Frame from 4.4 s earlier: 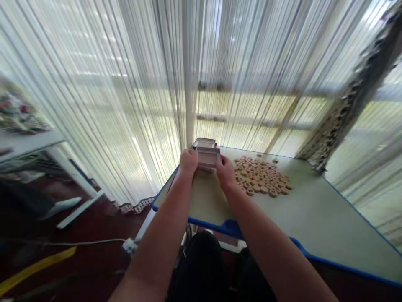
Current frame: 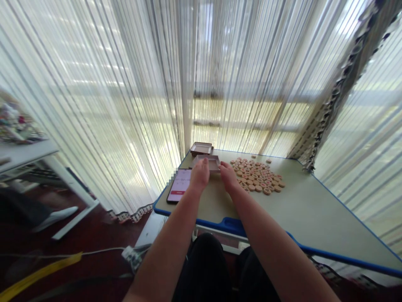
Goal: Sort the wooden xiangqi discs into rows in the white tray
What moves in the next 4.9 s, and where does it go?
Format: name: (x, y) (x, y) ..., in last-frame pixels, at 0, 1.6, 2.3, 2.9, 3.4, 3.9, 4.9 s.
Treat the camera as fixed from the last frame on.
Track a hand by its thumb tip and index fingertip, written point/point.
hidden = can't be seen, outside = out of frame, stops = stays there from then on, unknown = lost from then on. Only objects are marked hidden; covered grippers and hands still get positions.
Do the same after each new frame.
white square cardboard tray: (212, 164) (264, 192) (261, 208) (263, 212) stops
left hand: (206, 157)/(208, 163) (246, 190)/(253, 183) (248, 195)/(247, 188) (258, 178)/(256, 179) (255, 188)/(254, 189) (256, 183)/(254, 184) (255, 182)/(254, 182)

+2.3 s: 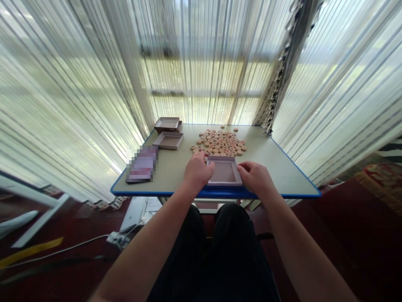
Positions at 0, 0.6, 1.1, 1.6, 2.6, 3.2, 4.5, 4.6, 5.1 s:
left hand: (210, 162)/(210, 156) (220, 144)/(220, 146) (217, 154)/(218, 156) (220, 150)/(219, 151) (219, 150)/(219, 150) (220, 155)/(217, 154) (220, 150)/(214, 153) (219, 147)/(213, 151) (219, 150)/(215, 150)
right hand: (239, 166)/(236, 167) (227, 147)/(224, 147) (225, 154)/(225, 152) (224, 156)/(224, 153) (225, 148)/(225, 152) (239, 144)/(236, 144) (240, 154)/(238, 151) (239, 153)/(239, 151) (233, 144)/(230, 144)

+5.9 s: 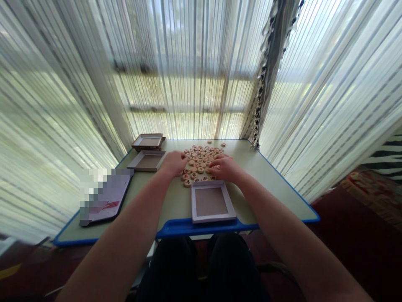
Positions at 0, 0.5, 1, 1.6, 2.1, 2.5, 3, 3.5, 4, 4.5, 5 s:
left hand: (189, 159)/(187, 160) (199, 168)/(193, 168) (199, 167)/(190, 170) (195, 167)/(193, 163) (190, 163)/(195, 162) (191, 163)/(192, 164) (191, 162)/(190, 163) (189, 164)/(192, 164) (193, 164)/(191, 165) (191, 159)/(186, 163) (187, 158)/(184, 161)
right hand: (209, 169)/(209, 168) (209, 170)/(210, 168) (210, 164)/(211, 167) (208, 168)/(206, 169) (208, 168)/(205, 168) (208, 168)/(205, 167) (206, 168)/(206, 167) (207, 163)/(208, 165) (209, 159)/(208, 160) (210, 159)/(211, 163) (209, 162)/(209, 164)

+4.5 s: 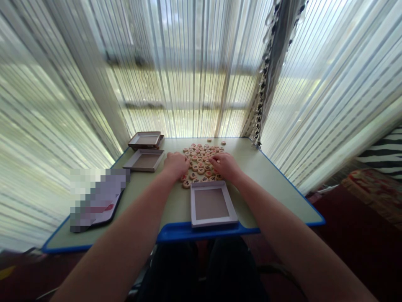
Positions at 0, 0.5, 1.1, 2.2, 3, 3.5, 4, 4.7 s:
left hand: (190, 159)/(185, 163) (186, 158)/(183, 161) (174, 171)/(176, 168) (178, 172)/(179, 172) (177, 161)/(180, 160) (180, 162)/(180, 159) (183, 156)/(182, 157) (180, 154)/(178, 158)
right hand: (210, 159)/(211, 163) (209, 162)/(209, 164) (207, 168)/(207, 169) (212, 160)/(211, 163) (216, 159)/(215, 162) (217, 159)/(215, 161) (219, 158)/(217, 159) (230, 165)/(231, 167)

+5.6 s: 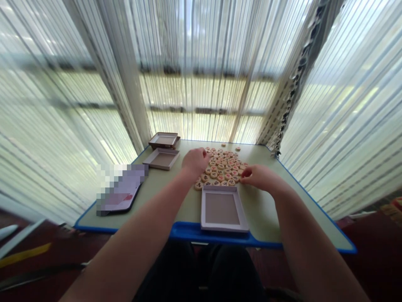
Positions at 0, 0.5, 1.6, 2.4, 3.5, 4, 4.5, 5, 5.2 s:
left hand: (210, 153)/(206, 157) (232, 162)/(231, 164) (232, 166)/(230, 169) (224, 160)/(223, 162) (224, 159)/(222, 162) (226, 161)/(224, 163) (227, 163)/(225, 165) (206, 156)/(209, 151) (208, 157)/(211, 154)
right hand: (243, 180)/(243, 179) (245, 177)/(242, 177) (247, 172)/(242, 170) (241, 175)/(240, 173) (246, 168)/(247, 169) (247, 170)/(246, 172) (251, 170)/(247, 170) (242, 168)/(243, 169) (242, 169)/(243, 169)

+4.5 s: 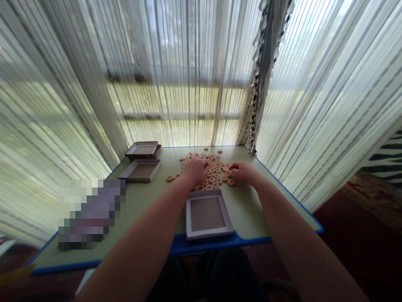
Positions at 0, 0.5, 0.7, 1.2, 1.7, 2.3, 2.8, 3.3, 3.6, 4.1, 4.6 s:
left hand: (209, 166)/(207, 169) (188, 162)/(190, 156) (190, 163)/(193, 160) (185, 162)/(191, 157) (180, 166)/(187, 161) (187, 165)/(190, 167) (192, 165)/(192, 167) (192, 166)/(194, 164) (192, 166)/(195, 165) stops
right hand: (232, 170)/(229, 171) (224, 170)/(225, 170) (224, 171)/(225, 171) (229, 167)/(227, 169) (207, 169)/(205, 168) (205, 172)/(206, 172) (207, 166)/(207, 168) (209, 168)/(208, 169) (209, 168)/(208, 169) (209, 168)/(208, 169) (207, 171)/(204, 171)

